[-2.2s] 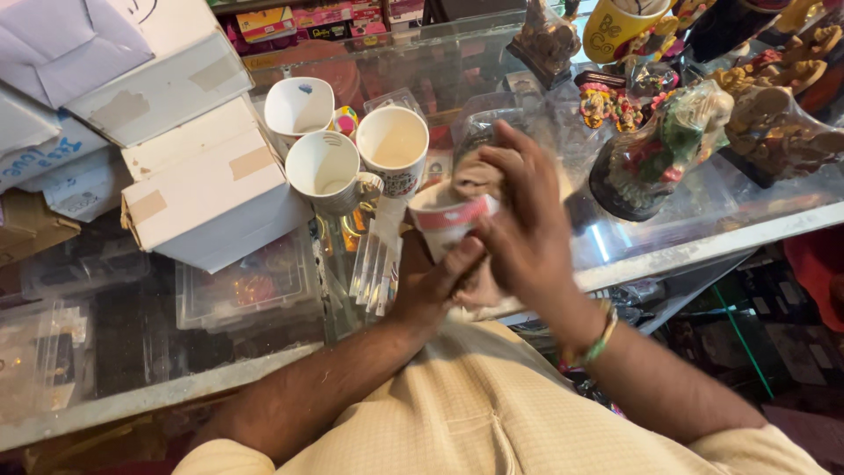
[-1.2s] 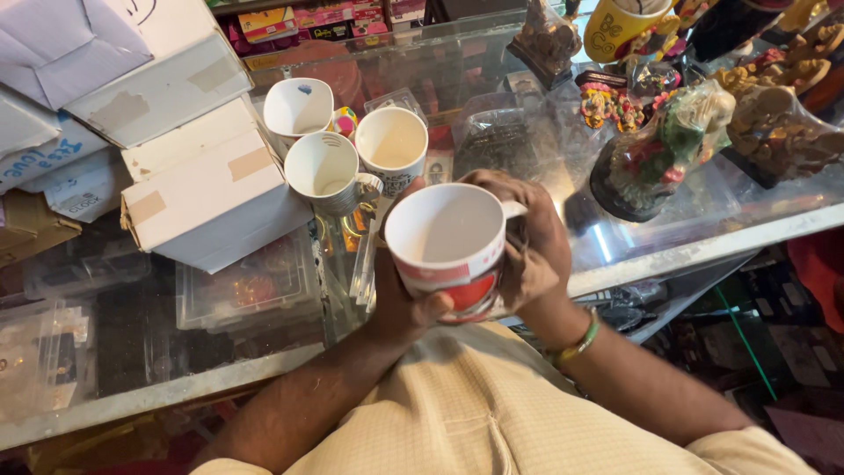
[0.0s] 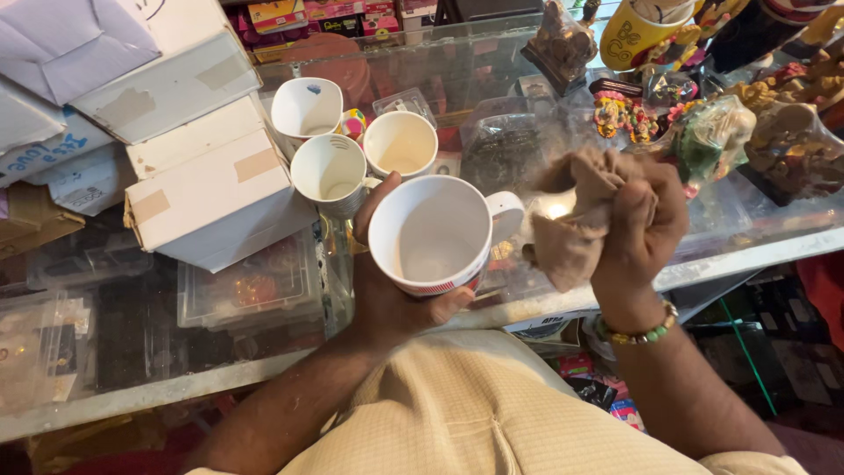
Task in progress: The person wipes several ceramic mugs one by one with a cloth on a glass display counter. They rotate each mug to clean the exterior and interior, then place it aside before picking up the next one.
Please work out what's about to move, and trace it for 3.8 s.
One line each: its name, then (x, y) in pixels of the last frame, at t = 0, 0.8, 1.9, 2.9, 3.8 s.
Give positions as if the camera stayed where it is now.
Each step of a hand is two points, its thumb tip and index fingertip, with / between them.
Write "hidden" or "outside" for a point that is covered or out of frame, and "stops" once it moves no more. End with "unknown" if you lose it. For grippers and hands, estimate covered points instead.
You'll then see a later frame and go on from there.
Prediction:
red and white heart-print mug: (433, 237) (419, 222) (478, 229) (472, 199) (503, 207)
brown cloth: (580, 211) (494, 274) (486, 275) (489, 290) (574, 174)
left hand: (470, 298)/(401, 188) (412, 249)/(381, 167) (495, 298)/(483, 219) (501, 249)/(443, 157) (474, 207)/(501, 181)
right hand: (594, 207)/(591, 196) (506, 252)/(503, 228) (476, 299)/(461, 291) (548, 227)/(500, 227) (621, 201)/(577, 171)

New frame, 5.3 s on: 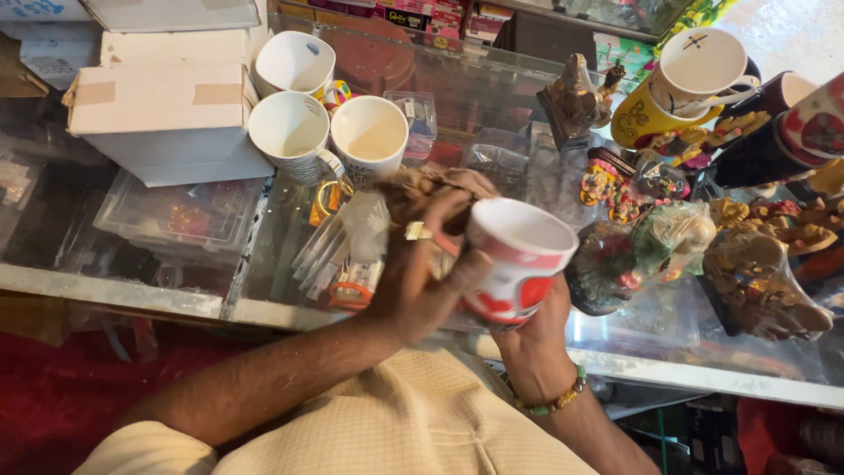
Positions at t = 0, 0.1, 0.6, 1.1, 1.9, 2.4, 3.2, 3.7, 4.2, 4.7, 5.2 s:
red and white heart-print mug: (517, 261) (534, 245) (531, 269) (493, 251) (492, 114) (403, 79) (395, 80) stops
brown cloth: (429, 191) (433, 210) (490, 207) (440, 242) (443, 243) (429, 240) (551, 229) (562, 196) (572, 193) (513, 252) (557, 271)
white mug with yellow and black lines: (699, 73) (699, 73) (699, 73) (699, 73) (699, 73) (699, 73) (699, 73) (693, 67) (719, 25) (568, 173) (481, 190)
left hand: (491, 266)/(465, 193) (474, 253)/(457, 202) (479, 231)/(496, 206) (437, 236)/(467, 224) (423, 240)/(442, 219) (408, 235)/(431, 221) (555, 220)/(533, 208) (686, 120)/(691, 61) (706, 87)/(669, 61) (545, 221)/(526, 143) (479, 181)/(492, 180)
right hand: (544, 248)/(521, 227) (550, 240)/(527, 223) (568, 262)/(555, 235) (562, 260)/(546, 260) (525, 129)/(511, 130) (420, 88)/(426, 66) (554, 225)/(566, 210) (575, 195)/(595, 181) (597, 200)/(607, 182) (572, 229)/(542, 208) (564, 264)/(588, 240)

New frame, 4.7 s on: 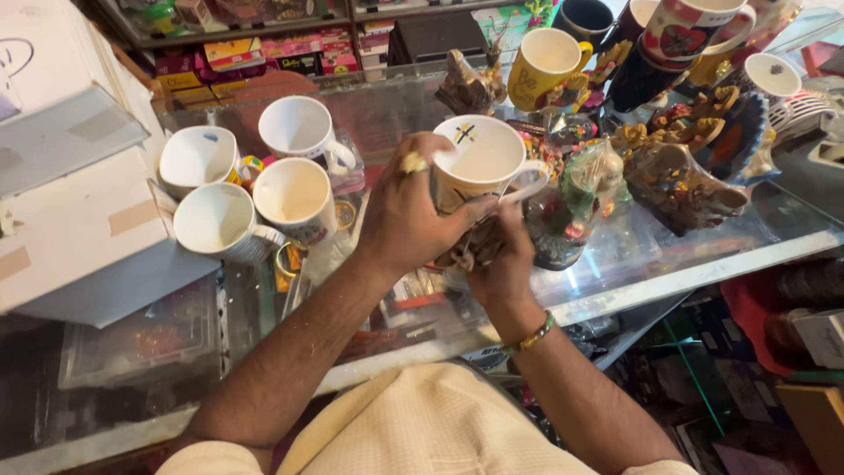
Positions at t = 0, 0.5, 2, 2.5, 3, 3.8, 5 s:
brown cloth: (475, 240) (516, 244) (420, 264) (437, 247) (466, 219) (468, 173) (490, 214)
white mug with yellow and black lines: (480, 164) (422, 201) (434, 193) (443, 202) (446, 195) (447, 229) (446, 234)
left hand: (488, 204)/(442, 144) (417, 191)/(430, 184) (415, 192)/(443, 196) (420, 205)/(446, 204) (427, 203)/(452, 202) (433, 225)/(442, 210) (459, 248)/(452, 222)
right hand: (516, 200)/(484, 191) (518, 236)/(531, 205) (434, 265)/(424, 234) (433, 268)/(424, 245) (462, 267)/(444, 241) (473, 191)/(450, 161) (490, 179)/(478, 181)

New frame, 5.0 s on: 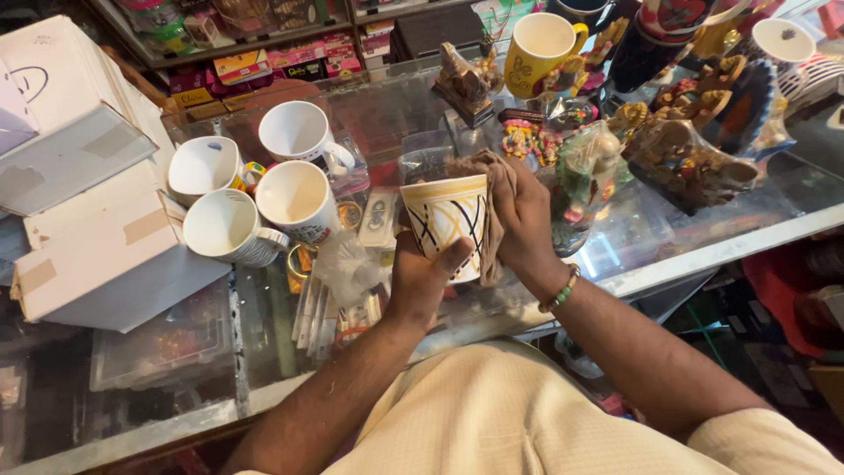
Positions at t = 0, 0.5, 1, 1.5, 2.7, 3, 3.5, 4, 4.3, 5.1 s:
brown cloth: (493, 205) (460, 229) (484, 135) (475, 214) (450, 201) (437, 296) (473, 195) (475, 210) (480, 181) (498, 216)
white mug with yellow and black lines: (448, 227) (400, 210) (444, 214) (418, 216) (445, 209) (395, 195) (443, 224) (438, 210) (464, 228) (457, 194)
left hand: (463, 240)/(457, 215) (428, 228)/(398, 194) (467, 228)/(447, 191) (428, 218)/(416, 200) (435, 220)/(444, 203) (383, 206)/(418, 193) (435, 236)/(451, 214) (434, 228)/(426, 207) (451, 239)/(445, 219) (414, 215)/(433, 216)
right hand: (490, 169)/(480, 172) (465, 233)/(464, 204) (492, 139)/(491, 108) (481, 237)/(483, 195) (481, 204)/(462, 173) (497, 286)/(473, 289) (480, 121)/(450, 117) (484, 231)/(478, 179) (495, 133)/(460, 139) (499, 229)/(508, 173)

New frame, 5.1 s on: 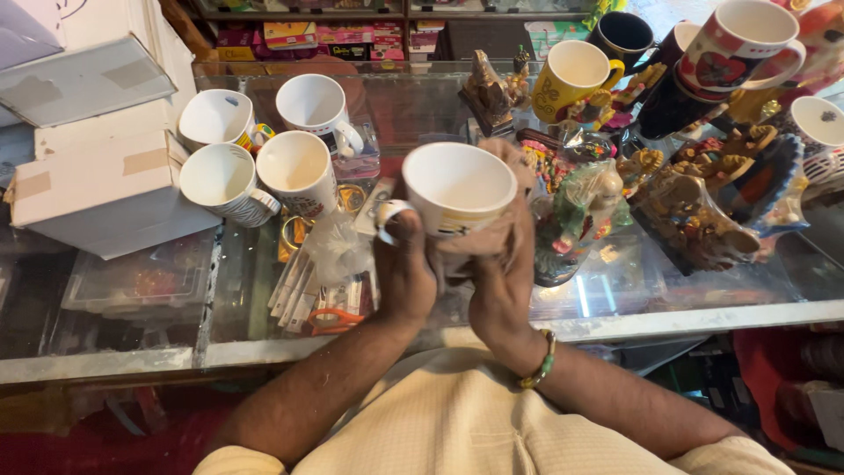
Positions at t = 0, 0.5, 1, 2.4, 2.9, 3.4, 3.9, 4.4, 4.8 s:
brown cloth: (491, 231) (498, 206) (432, 206) (480, 284) (467, 269) (462, 338) (484, 339) (501, 352) (508, 337)
white mug with yellow and black lines: (458, 201) (445, 207) (424, 234) (428, 202) (439, 233) (453, 274) (463, 279) (466, 272) (479, 232)
left hand: (410, 211)/(430, 217) (426, 226)/(436, 199) (404, 212)/(446, 200) (453, 263)/(441, 225) (442, 288)/(433, 196) (419, 229)/(430, 215) (415, 283)/(429, 224) (423, 246)/(440, 200) (425, 190)/(448, 164)
right hand: (488, 244)/(510, 191) (437, 240)/(474, 181) (478, 186)/(472, 147) (457, 263)/(440, 241) (478, 297)/(464, 231) (482, 322)/(461, 305) (451, 316)/(435, 269) (459, 319)/(446, 274) (448, 264)/(436, 230)

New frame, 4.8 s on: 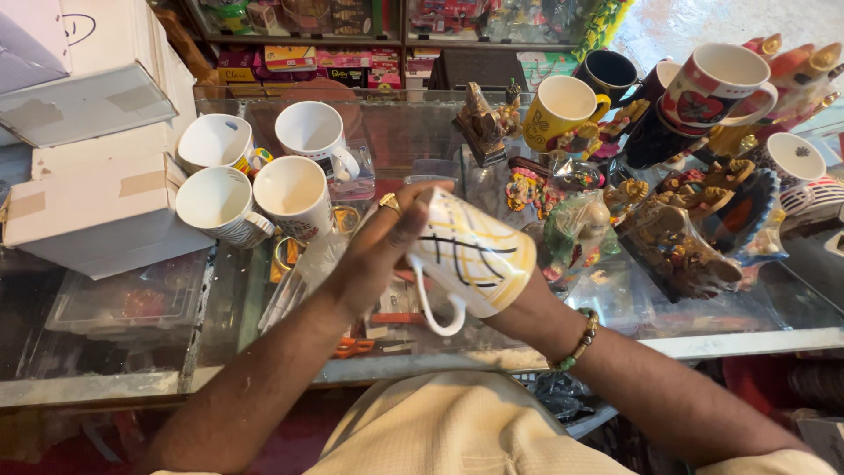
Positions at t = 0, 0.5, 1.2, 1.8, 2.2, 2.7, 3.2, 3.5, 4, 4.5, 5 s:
brown cloth: (500, 362) (509, 344) (514, 348) (533, 323) (474, 349) (475, 329) (475, 340) (495, 334) (510, 291) (455, 278) (487, 312)
white mug with yellow and black lines: (472, 257) (461, 272) (459, 272) (456, 271) (450, 267) (460, 256) (471, 249) (457, 256) (411, 218) (423, 220) (442, 255)
left hand: (419, 216)/(442, 190) (433, 285)/(445, 210) (426, 276)/(441, 197) (413, 268)/(441, 183) (449, 261)/(439, 198) (467, 250)/(436, 188) (448, 261)/(435, 174) (441, 250)/(446, 183) (348, 184)/(401, 169) (383, 203)/(420, 196) (404, 237)/(394, 203)
right hand: (441, 287)/(429, 253) (459, 310)/(448, 250) (447, 316)/(441, 254) (447, 330)/(434, 257) (431, 324)/(425, 266) (438, 306)/(435, 259) (441, 301)/(438, 256) (455, 260)/(442, 237) (530, 273)/(503, 289) (459, 297)/(449, 247) (462, 263)/(448, 240)

